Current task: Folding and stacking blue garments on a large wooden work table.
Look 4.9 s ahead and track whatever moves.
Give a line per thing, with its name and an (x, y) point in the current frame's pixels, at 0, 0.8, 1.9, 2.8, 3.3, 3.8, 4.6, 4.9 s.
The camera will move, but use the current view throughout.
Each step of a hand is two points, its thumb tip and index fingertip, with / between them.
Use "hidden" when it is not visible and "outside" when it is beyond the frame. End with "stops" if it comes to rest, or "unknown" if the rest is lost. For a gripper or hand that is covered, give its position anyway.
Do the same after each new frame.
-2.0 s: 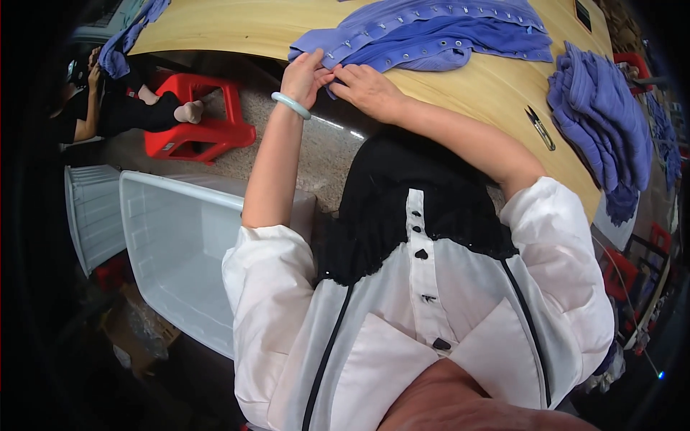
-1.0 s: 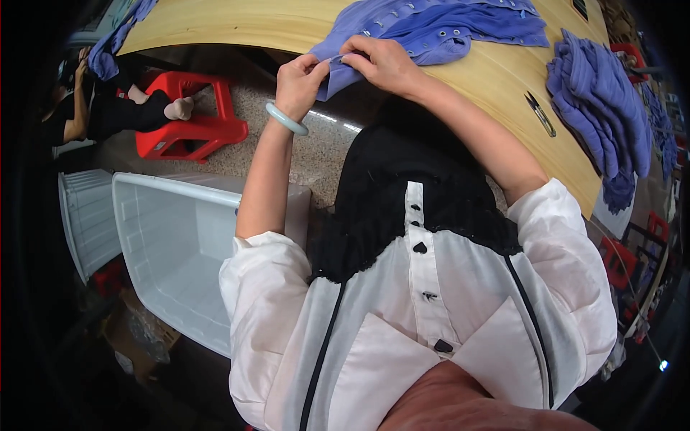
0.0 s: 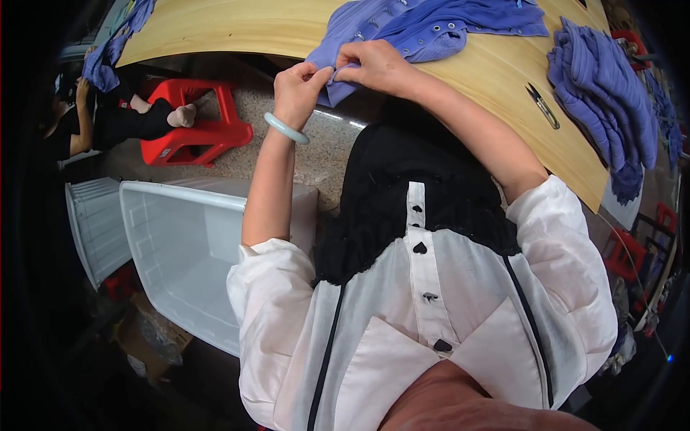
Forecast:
left hand: (329, 70)/(325, 80) (324, 67)/(322, 72) (319, 50)/(310, 52) (337, 51)/(330, 47) (338, 51)/(331, 47) (330, 52)/(328, 51) (350, 41)/(344, 44) (352, 42)/(347, 42)
right hand: (339, 74)/(344, 65) (338, 66)/(340, 59) (359, 73)/(359, 63) (349, 52)/(351, 45) (346, 52)/(349, 48) (359, 58)/(360, 49) (366, 50)/(367, 43) (365, 43)/(365, 37)

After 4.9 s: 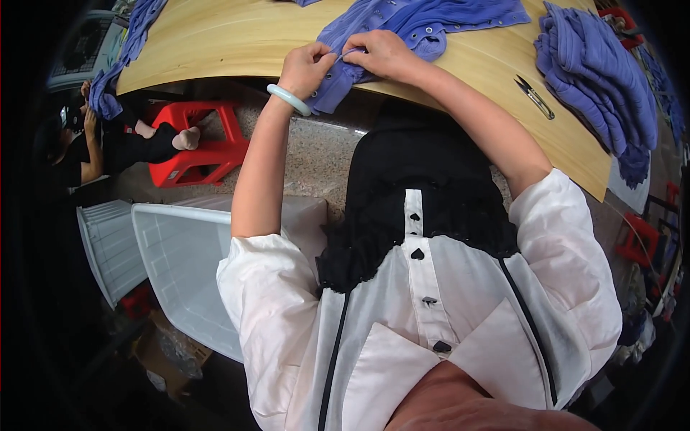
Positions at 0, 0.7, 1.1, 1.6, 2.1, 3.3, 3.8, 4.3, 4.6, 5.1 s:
blue garment with metal eyelets: (388, 22) (379, 20) (383, 18) (384, 12) (382, 19) (388, 9) (374, 30) (378, 15) stops
left hand: (335, 56)/(332, 57) (324, 64)/(325, 67) (346, 45)/(337, 46) (344, 43)/(338, 46) (335, 57)/(335, 62) (357, 42)/(354, 43) (339, 53)/(338, 59) (360, 38)/(350, 37) (358, 37)/(352, 36) (359, 38)/(357, 39)
right hand: (348, 56)/(348, 50) (370, 62)/(370, 51) (361, 60)/(361, 53) (357, 47)/(358, 40) (369, 62)/(370, 51) (369, 44)/(370, 38) (384, 56)/(386, 46) (374, 52)/(374, 43) (372, 40)/(371, 34) (373, 43)/(373, 37)

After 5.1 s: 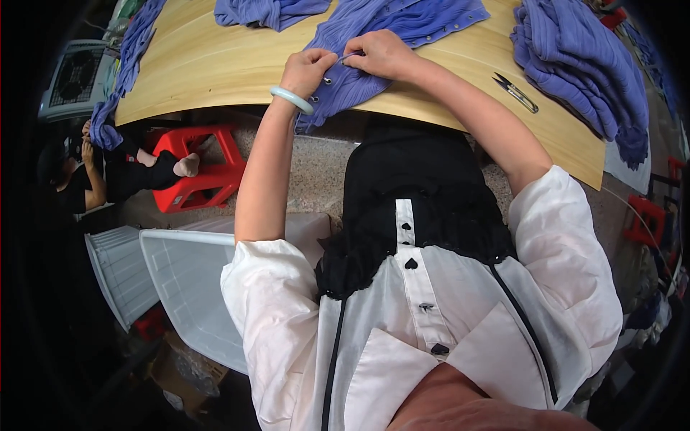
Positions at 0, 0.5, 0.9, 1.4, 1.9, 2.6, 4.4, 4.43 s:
blue garment with metal eyelets: (351, 27) (351, 30) (353, 35) (352, 28) (351, 32) (361, 48) (370, 44) (371, 44)
left hand: (336, 56)/(335, 57) (334, 56)/(334, 60) (339, 56)/(334, 58) (343, 45)/(339, 42) (343, 47)/(345, 48) (349, 38)/(338, 34) (368, 22)/(357, 23) (368, 22)/(358, 22)
right hand: (349, 60)/(349, 54) (353, 68)/(356, 59) (368, 59)/(370, 53) (358, 47)/(358, 41) (359, 54)/(361, 47) (374, 52)/(373, 46) (383, 39)/(383, 34) (383, 38)/(383, 33)

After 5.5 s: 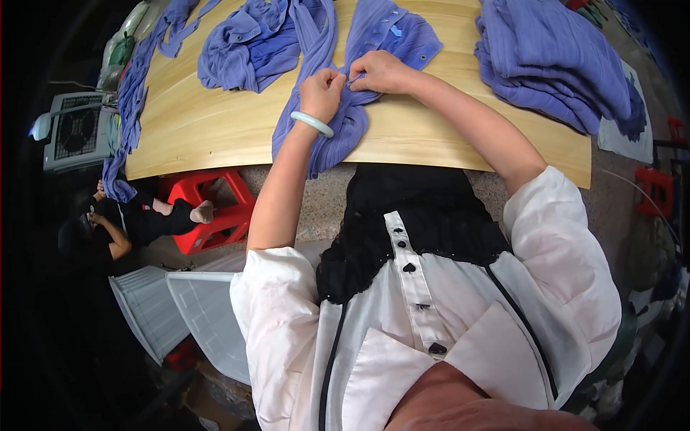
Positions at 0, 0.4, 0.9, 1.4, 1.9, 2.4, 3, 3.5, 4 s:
blue garment with metal eyelets: (349, 97) (350, 103) (346, 103) (345, 104) (348, 95) (353, 90) (354, 89) (362, 81) (364, 82)
left hand: (342, 77)/(340, 80) (343, 88)/(344, 88) (338, 91)/(337, 90) (334, 90)/(334, 88) (339, 79)/(337, 80) (346, 74)/(343, 73) (344, 75)/(341, 78) (359, 60)/(353, 60) (361, 62)/(357, 63)
right hand: (354, 90)/(355, 79) (356, 94)/(357, 85) (350, 95)/(350, 87) (352, 94)/(354, 85) (367, 84)/(367, 77) (356, 77)/(358, 71) (378, 81)/(381, 75) (375, 67)/(374, 62) (370, 68)/(372, 62)

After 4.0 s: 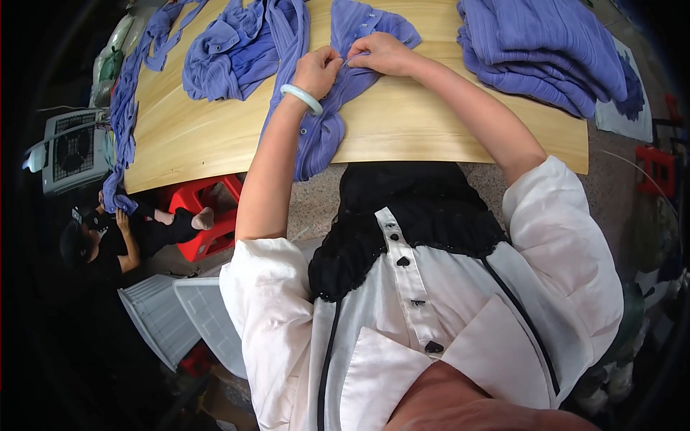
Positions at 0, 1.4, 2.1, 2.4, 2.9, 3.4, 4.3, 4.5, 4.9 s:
blue garment with metal eyelets: (345, 80) (337, 91) (339, 90) (338, 90) (338, 94) (342, 89) (345, 85) stops
left hand: (340, 60)/(336, 61) (327, 72)/(317, 69) (335, 71)/(329, 75) (336, 71)/(331, 71) (336, 72)/(338, 74) (343, 69)/(333, 74) (353, 55)/(352, 61) stops
right hand: (350, 65)/(352, 59) (350, 89)/(351, 83) (347, 75)/(349, 70) (345, 72)/(348, 68) (345, 82)/(350, 75) (372, 77)/(376, 71) (362, 60)/(363, 56) (361, 68)/(365, 62) (385, 68)/(387, 60)

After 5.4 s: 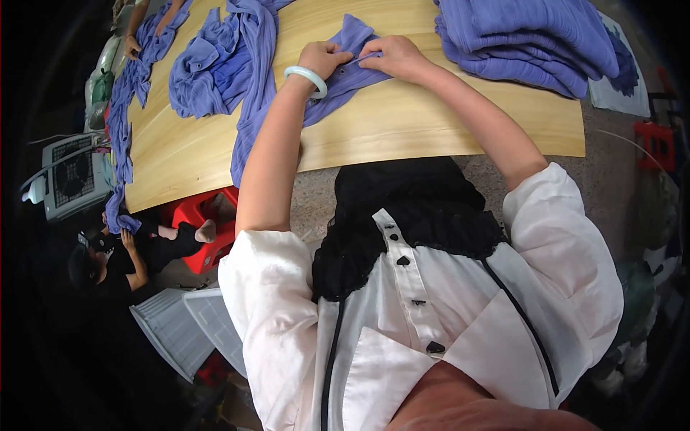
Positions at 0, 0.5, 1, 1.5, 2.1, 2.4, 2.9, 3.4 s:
blue garment with metal eyelets: (335, 84) (333, 85) (333, 84) (344, 79) (338, 81) (341, 81) (301, 109) (302, 133)
left hand: (350, 56)/(342, 58) (348, 50)/(346, 49) (344, 52)/(342, 56) (356, 37)/(350, 38) (354, 35)/(352, 37) (360, 31)/(358, 35) (326, 170)/(329, 169) (277, 178)/(291, 163)
right hand: (364, 63)/(364, 57) (357, 54)/(358, 48) (369, 58)/(372, 49) (370, 48)/(372, 44) (364, 47)/(368, 40) (369, 46)/(370, 38) (378, 33)/(378, 17) (254, 154)/(236, 148)

